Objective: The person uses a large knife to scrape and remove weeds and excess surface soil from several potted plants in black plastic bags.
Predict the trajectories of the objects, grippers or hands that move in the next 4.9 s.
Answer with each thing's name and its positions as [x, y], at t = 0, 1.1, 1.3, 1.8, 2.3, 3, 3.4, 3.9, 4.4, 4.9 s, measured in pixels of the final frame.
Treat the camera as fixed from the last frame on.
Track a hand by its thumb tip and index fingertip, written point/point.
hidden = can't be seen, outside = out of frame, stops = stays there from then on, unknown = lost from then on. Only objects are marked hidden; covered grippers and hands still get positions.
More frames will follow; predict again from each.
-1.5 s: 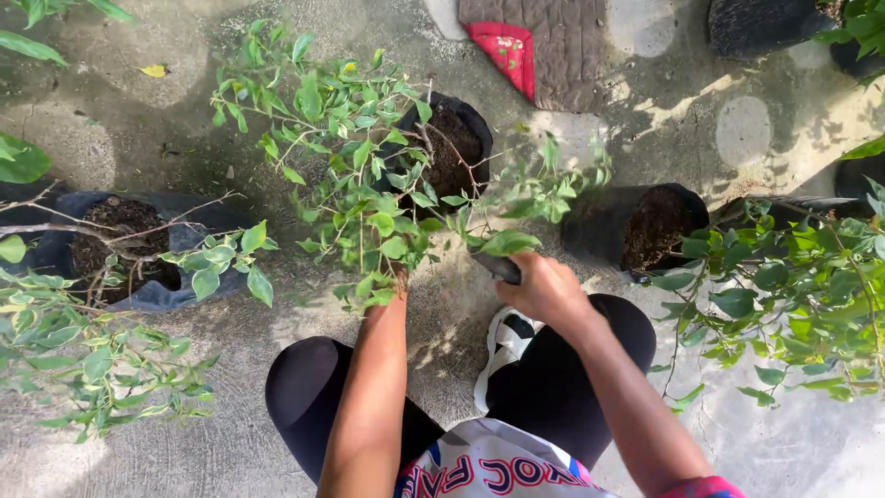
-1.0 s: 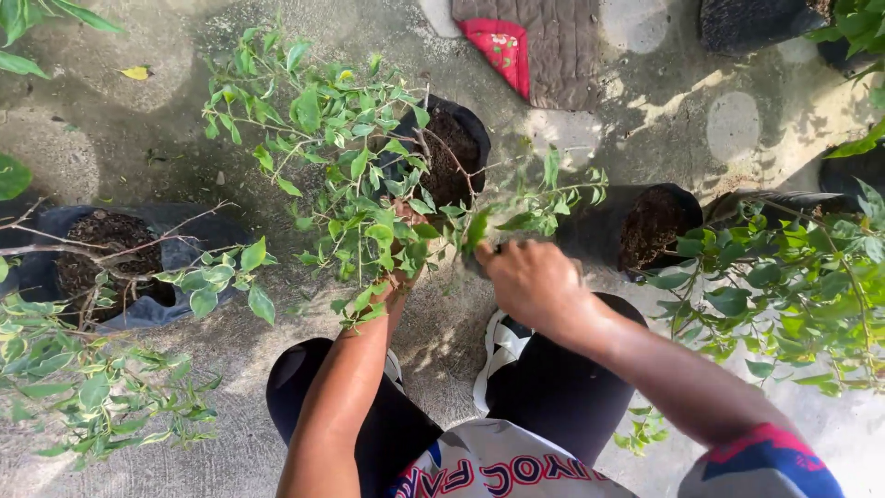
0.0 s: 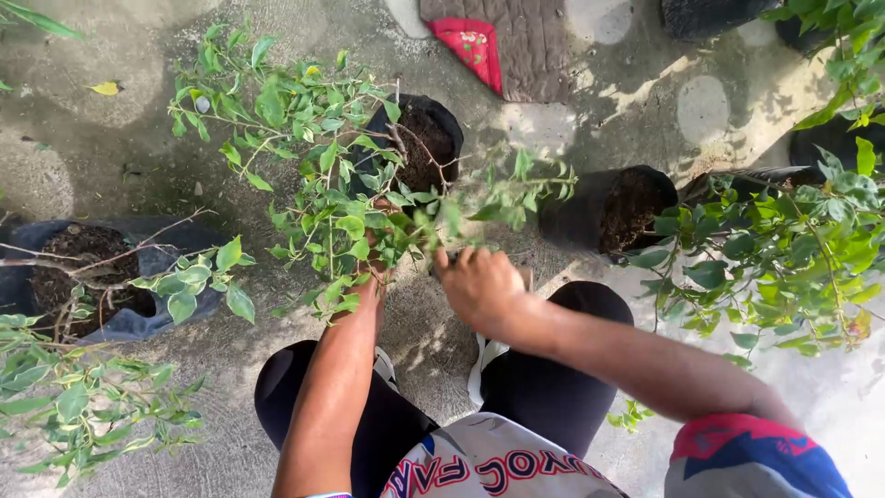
large knife with wrapped handle: [442, 263] [446, 263] [471, 261] [419, 274] [424, 274] [436, 275] [449, 275] [464, 259] [474, 256] [470, 233]
leafy green plant in black bag: [412, 149] [387, 153] [385, 155] [394, 155] [392, 156] [392, 158] [395, 155] [399, 158] [397, 169] [401, 169]
left hand: [378, 213]/[381, 204] [394, 206]/[397, 205] [382, 197]/[384, 196] [364, 203]/[355, 199] [360, 196]/[347, 190] [366, 194]/[348, 184] [392, 211]/[369, 199] [404, 185]/[381, 166] [396, 161]/[370, 139] [397, 160]/[368, 133]
right hand: [464, 274]/[453, 252] [475, 309]/[455, 260] [481, 296]/[478, 242] [430, 293]/[423, 260] [425, 304]/[432, 266] [438, 315]/[452, 264] [444, 318]/[460, 269] [458, 292]/[469, 261] [472, 291]/[480, 262] [465, 269]/[472, 239]

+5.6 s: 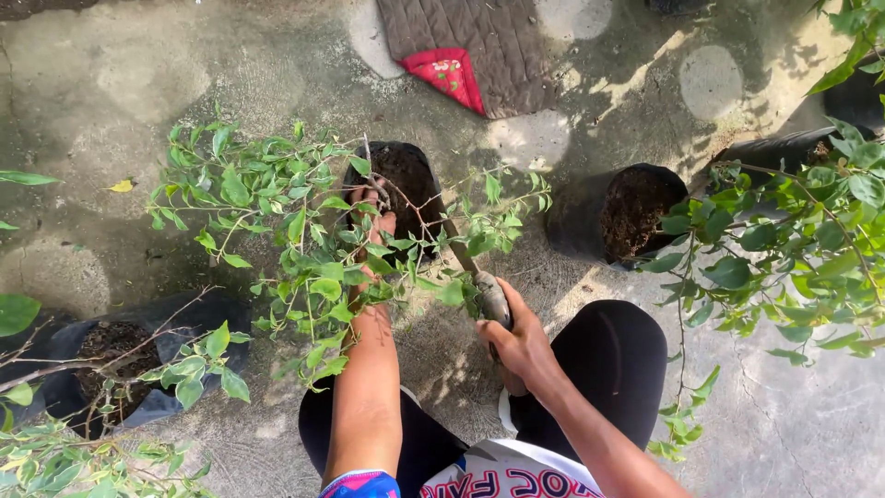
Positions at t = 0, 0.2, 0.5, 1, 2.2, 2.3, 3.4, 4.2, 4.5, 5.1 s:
large knife with wrapped handle: [480, 281] [466, 268] [463, 266] [488, 221] [503, 211] [514, 220] [476, 292] [478, 275] [470, 301] [422, 297]
left hand: [397, 204]/[360, 181] [399, 204]/[360, 180] [399, 203]/[357, 179] [408, 216]/[361, 189] [388, 193]/[353, 163] [385, 194]/[352, 166] [388, 215]/[368, 192] [386, 223]/[368, 202] [360, 223]/[339, 203] [349, 223]/[341, 201]
right hand: [481, 324]/[490, 274] [460, 303]/[473, 262] [476, 312]/[474, 256] [516, 253]/[492, 206] [506, 233]/[511, 217] [518, 246]/[521, 232] [489, 326]/[489, 270] [480, 304]/[480, 256] [494, 334]/[471, 277] [431, 332]/[428, 278]

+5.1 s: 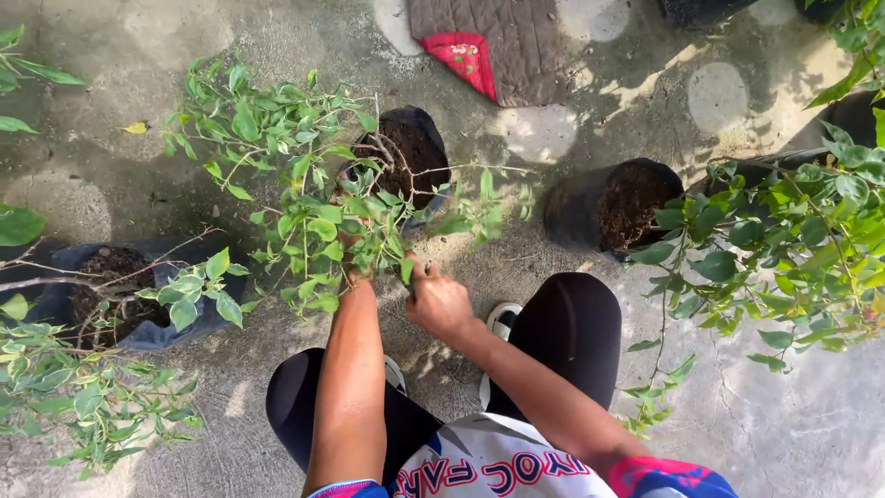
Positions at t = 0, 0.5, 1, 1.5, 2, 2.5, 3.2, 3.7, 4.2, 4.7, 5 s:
large knife with wrapped handle: [412, 271] [421, 291] [431, 266] [454, 256] [476, 246] [483, 229] [466, 211] [449, 191] [460, 211] [437, 239] [396, 253]
leafy green plant in black bag: [401, 165] [397, 167] [398, 166] [395, 166] [397, 179] [397, 171] [396, 167] [397, 166] [394, 177] [402, 179] [379, 220]
left hand: [349, 198]/[343, 176] [344, 197]/[345, 175] [332, 194]/[345, 170] [338, 204]/[340, 183] [400, 243]/[389, 222] [420, 228]/[416, 213] [419, 232]/[423, 223] [432, 235]/[434, 219] [447, 212]/[445, 207] [394, 232]/[404, 235] [346, 238]/[359, 232]
right hand: [417, 306]/[419, 254] [420, 286]/[420, 265] [428, 297]/[436, 262] [483, 290]/[464, 241] [509, 248]/[468, 228] [519, 249]/[480, 214] [478, 245]/[477, 193] [467, 220]/[457, 172] [491, 244]/[468, 196] [470, 257]/[438, 223] [416, 278]/[399, 236]

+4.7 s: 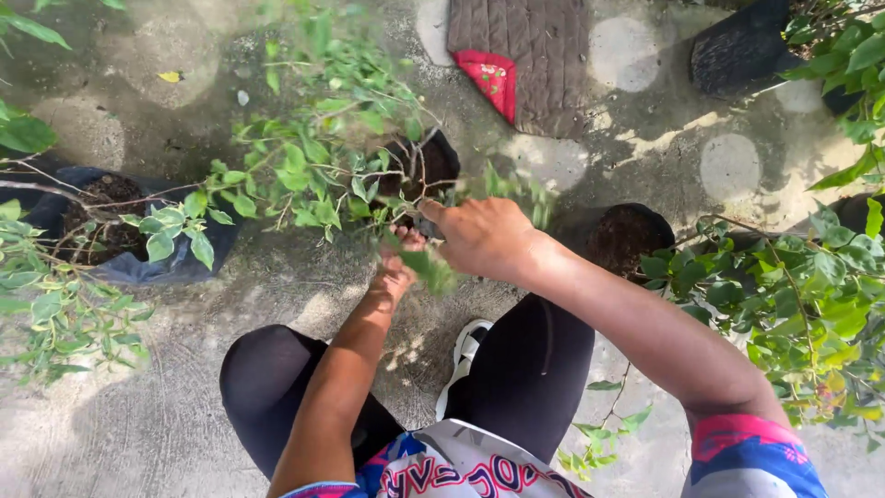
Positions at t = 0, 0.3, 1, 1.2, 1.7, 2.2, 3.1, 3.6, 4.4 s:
large knife with wrapped handle: [426, 221] [384, 224] [349, 170] [340, 160] [392, 76] [456, 58] [400, 216] [380, 263] [394, 263]
leafy green plant in black bag: [412, 173] [382, 206] [389, 233] [391, 231] [392, 188] [399, 188] [396, 179] [387, 179] [388, 176]
left hand: [393, 221]/[402, 226] [346, 215]/[360, 214] [377, 256]/[355, 258] [381, 258]/[367, 262] [370, 177]/[358, 176] [422, 159]/[430, 181] [341, 176]/[351, 156] [344, 165]/[342, 156] [335, 174]/[334, 150]
right hand: [453, 245]/[431, 208] [397, 250]/[391, 209] [366, 193]/[356, 158] [359, 180]/[357, 156] [416, 111]/[402, 49] [475, 88]/[463, 25] [407, 249]/[412, 199] [385, 299]/[393, 249] [389, 305]/[411, 257]

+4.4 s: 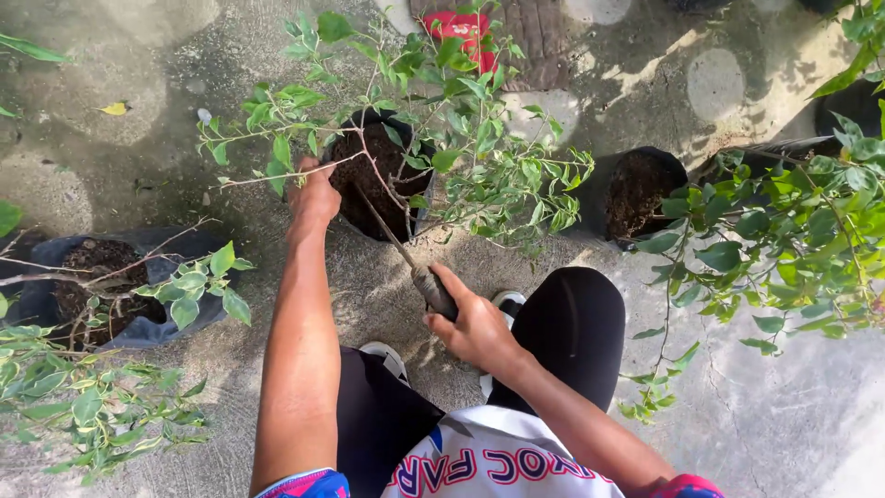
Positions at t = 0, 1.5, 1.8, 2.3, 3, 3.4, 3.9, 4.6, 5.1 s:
large knife with wrapped handle: [422, 278] [445, 300] [417, 287] [406, 255] [420, 274] [431, 282] [421, 297] [386, 257] [398, 273]
left hand: [326, 188]/[318, 163] [329, 185]/[322, 169] [335, 183]/[334, 167] [362, 170]/[348, 151] [381, 179]/[379, 170] [357, 187]/[350, 169] [320, 183]/[324, 177] [314, 200]/[314, 181] [320, 198]/[321, 181]
right hand: [429, 322]/[437, 266] [458, 324]/[440, 338] [408, 316]/[419, 282] [403, 302]/[419, 249] [427, 316]/[435, 266] [439, 323]/[443, 274] [440, 345]/[431, 278] [387, 298]/[398, 236] [394, 304]/[404, 253]

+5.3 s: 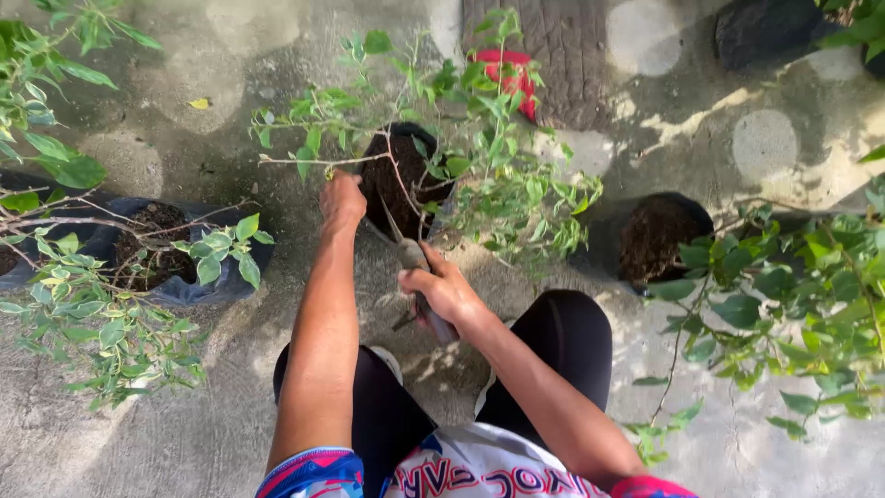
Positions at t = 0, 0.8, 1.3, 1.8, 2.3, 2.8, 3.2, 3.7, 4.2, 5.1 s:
large knife with wrapped handle: [408, 250] [440, 236] [434, 244] [181, 202] [123, 224] [206, 266] [204, 275] [231, 289] [217, 301] [251, 283]
leafy green plant in black bag: [404, 183] [399, 179] [406, 151] stops
variegated plant in bluish-black bag: [160, 250] [160, 250] [160, 250] [160, 250] [160, 250] [160, 250] [168, 202] [197, 193] [222, 219] [240, 243]
left hand: [352, 190]/[353, 176] [366, 176]/[370, 184] [363, 153]/[364, 171] [172, 137]/[186, 146] [210, 194]/[217, 196] [97, 173]/[112, 178] [187, 220]/[200, 214] [209, 237]/[212, 228] [258, 262]/[260, 249] [256, 222]/[245, 208]
right hand: [404, 283]/[417, 246] [452, 266]/[439, 228] [448, 290]/[437, 227] [201, 238]/[205, 179] [120, 231]/[157, 224] [232, 289]/[215, 257] [222, 312]/[208, 254] [244, 308]/[231, 258] [248, 329]/[218, 282] [264, 316]/[258, 265]

